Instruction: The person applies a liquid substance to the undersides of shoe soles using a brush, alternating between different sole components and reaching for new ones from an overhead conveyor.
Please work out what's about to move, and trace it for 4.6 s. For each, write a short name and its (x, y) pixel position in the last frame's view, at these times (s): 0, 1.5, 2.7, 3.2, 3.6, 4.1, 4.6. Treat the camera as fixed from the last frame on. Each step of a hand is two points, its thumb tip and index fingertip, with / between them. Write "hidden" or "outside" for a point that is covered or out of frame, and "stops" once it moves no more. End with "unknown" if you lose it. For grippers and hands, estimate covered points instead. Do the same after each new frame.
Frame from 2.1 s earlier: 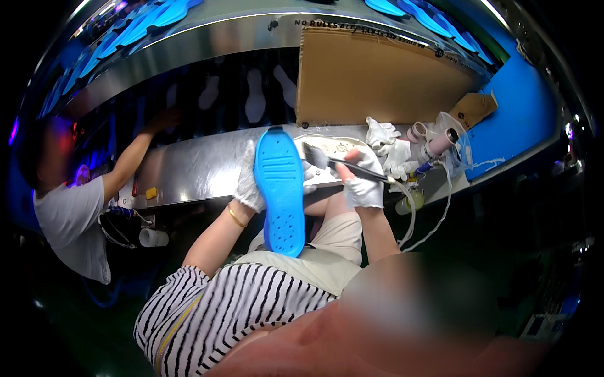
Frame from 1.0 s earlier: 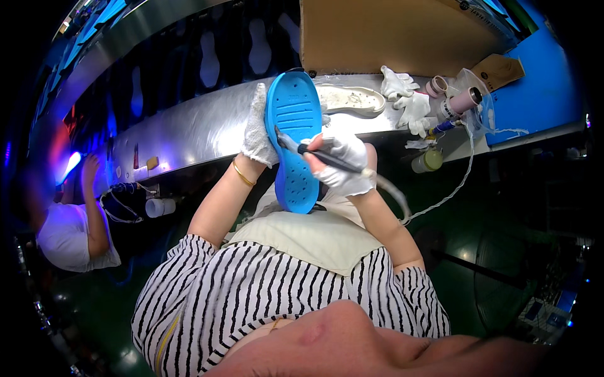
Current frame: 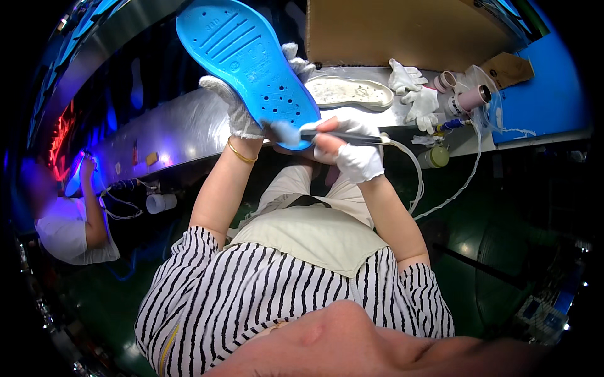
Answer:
black-handled brush with feed tube: (326, 136) (339, 107) (341, 114) (334, 133) (347, 120) (351, 123) (331, 135)
blue shoe sole: (251, 72) (304, 80) (312, 116) (293, 93) (293, 83) (304, 61) (300, 54)
left hand: (198, 89)/(278, 42) (311, 41)/(313, 57) (282, 85)/(316, 85) (256, 71)/(298, 66) (243, 65)/(302, 52) (252, 64)/(314, 52) (252, 57)/(304, 45)
right hand: (316, 143)/(317, 132) (330, 120)/(329, 112) (326, 114)/(334, 104) (318, 137)/(322, 122) (335, 122)/(338, 114) (338, 126)/(345, 117) (320, 142)/(323, 135)

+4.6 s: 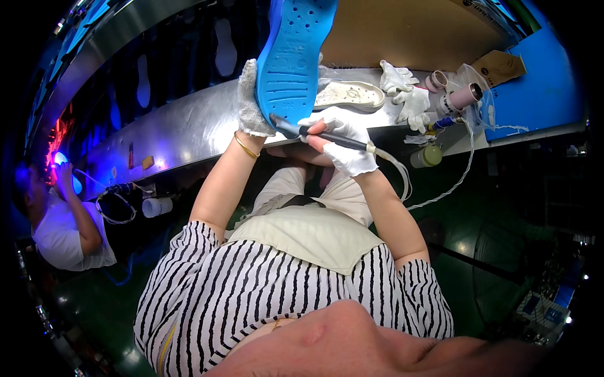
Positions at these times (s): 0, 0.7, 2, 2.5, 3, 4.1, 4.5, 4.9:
black-handled brush with feed tube: (323, 135) (321, 124) (323, 136) (331, 102) (350, 91) (400, 96) (376, 93) (382, 100)
blue shoe sole: (291, 57) (318, 59) (309, 73) (311, 78) (303, 74) outside hidden hidden
blue shoe sole: hidden hidden hidden hidden hidden outside outside (170, 5)
left hand: (245, 61)/(295, 48) (273, 43)/(301, 54) (275, 68)/(316, 69) (280, 77)/(314, 76) (267, 62)/(308, 67) outside outside unknown
right hand: (311, 142)/(315, 135) (312, 132)/(313, 124) (306, 129)/(309, 120) (323, 95)/(325, 88) (335, 96)/(337, 82) (383, 99)/(388, 86) (362, 94)/(369, 84) (364, 96)/(375, 89)

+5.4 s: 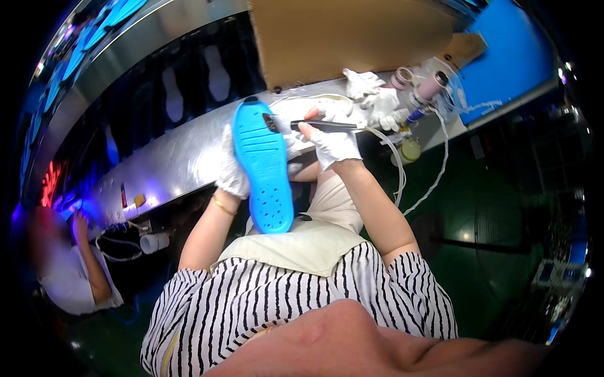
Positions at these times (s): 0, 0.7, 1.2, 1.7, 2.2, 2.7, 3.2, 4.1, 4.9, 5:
black-handled brush with feed tube: (313, 124) (288, 140) (304, 163) (290, 169) (292, 146) (288, 156) (290, 151) (319, 117) (294, 167) (291, 166)
blue shoe sole: (263, 166) (276, 155) (272, 169) (245, 123) (217, 100) (273, 90) (266, 106) (264, 143) (261, 129) (259, 129)
left hand: (221, 127)/(268, 117) (228, 125)/(266, 116) (230, 146)/(273, 141) (208, 127)/(265, 105) (168, 126)/(235, 72) (230, 97)/(266, 83) (259, 74)/(272, 84) (242, 126)/(273, 119) (221, 105)/(264, 97) (218, 105)/(262, 96)
right hand: (299, 127)/(306, 118) (275, 145)/(280, 133) (291, 171)/(295, 160) (282, 171)/(282, 162) (282, 159)/(284, 147) (285, 165)/(284, 157) (287, 161)/(285, 153) (301, 116)/(311, 107) (277, 171)/(277, 159) (279, 168)/(280, 156)

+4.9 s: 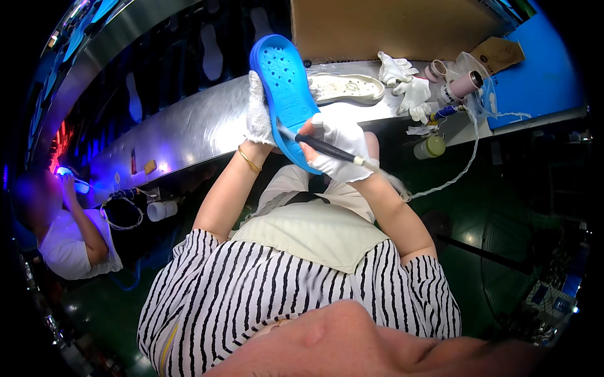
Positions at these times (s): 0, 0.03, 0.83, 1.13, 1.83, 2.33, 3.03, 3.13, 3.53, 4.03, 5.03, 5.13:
black-handled brush with feed tube: (323, 147) (320, 145) (332, 130) (327, 129) (325, 126) (320, 117) (355, 102) (342, 103) (340, 100) (346, 82) (416, 85) (408, 83)
blue shoe sole: (288, 102) (285, 102) (302, 75) (288, 60) (283, 51) (311, 56) (323, 75) (317, 64) (311, 68) (316, 78) outside outside
left hand: (248, 73)/(296, 69) (246, 72)/(293, 68) (255, 75)/(309, 69) (238, 68)/(297, 50) (235, 46)/(299, 34) (271, 37)/(297, 46) (295, 47)/(314, 60) (281, 43)/(315, 54) (273, 65)/(313, 65) (280, 70)/(312, 66) outside outside
right hand: (304, 148)/(306, 136) (306, 145)/(309, 133) (320, 131)/(324, 120) (313, 131)/(317, 123) (314, 133)/(314, 125) (311, 128)/(311, 118) (342, 113)/(340, 107) (328, 113)/(329, 104) (322, 104)/(324, 98) (332, 71)/(337, 68) (399, 86)/(401, 78) (396, 85)/(398, 77)

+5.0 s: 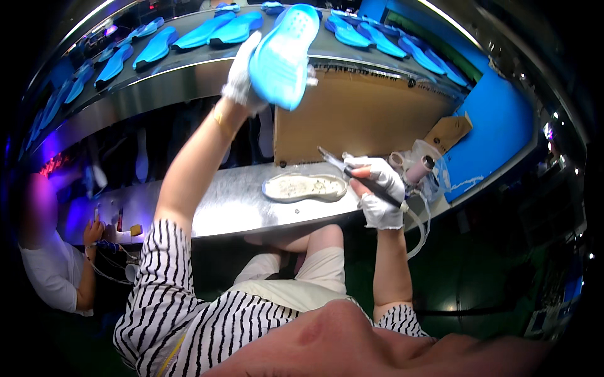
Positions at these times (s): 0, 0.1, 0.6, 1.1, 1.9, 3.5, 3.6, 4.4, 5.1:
black-handled brush with feed tube: (363, 180) (357, 179) (335, 185) (328, 191) (323, 211) (291, 233) (290, 237) (283, 216) (278, 219)
blue shoe sole: (285, 57) (289, 21) (293, 31) (293, 31) (293, 31) hidden hidden hidden hidden
blue shoe sole: (236, 29) (236, 29) (236, 29) (181, 38) (239, 259) (263, 223) (264, 222) (212, 171) (253, 168)
left hand: (257, 36)/(297, 42) (259, 17)/(284, 15) (228, 46)/(232, 24) (190, 49)/(187, 39) (203, 177)/(252, 183) (239, 216)/(276, 218) (238, 207)/(277, 210) (176, 187)/(232, 147) (229, 167)/(257, 158)
right hand: (351, 182)/(352, 176) (349, 182)/(350, 176) (322, 188)/(325, 178) (316, 194)/(319, 185) (309, 212)/(316, 201) (286, 237)/(288, 230) (281, 240)/(282, 234) (271, 221)/(274, 214) (274, 226)/(274, 220)

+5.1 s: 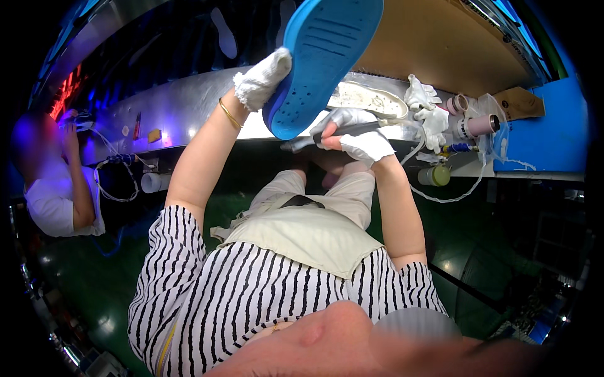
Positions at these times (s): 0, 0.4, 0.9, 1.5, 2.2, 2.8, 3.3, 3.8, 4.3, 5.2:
black-handled brush with feed tube: (332, 134) (337, 122) (343, 108) (360, 107) (340, 132) (330, 141) (340, 144) (344, 135) (342, 138) (349, 127)
blue shoe sole: (319, 64) (311, 76) (307, 73) (294, 111) (300, 113) (294, 93) (318, 83) (303, 68) (311, 60) (342, 97)
left hand: (281, 59)/(317, 53) (318, 44)/(325, 56) (318, 36)/(324, 54) (276, 86)/(314, 94) (275, 86)/(309, 86) (251, 61)/(302, 63) (272, 82)/(324, 79) (252, 69)/(311, 56) (253, 52)/(325, 44) (334, 59)/(342, 78)
right hand: (325, 142)/(326, 135) (325, 131)/(326, 126) (333, 120)/(336, 115) (345, 107)/(354, 99) (320, 133)/(324, 123) (316, 146)/(316, 138) (325, 145)/(329, 137) (330, 136)/(330, 128) (326, 143)/(328, 136) (336, 142)/(334, 135)

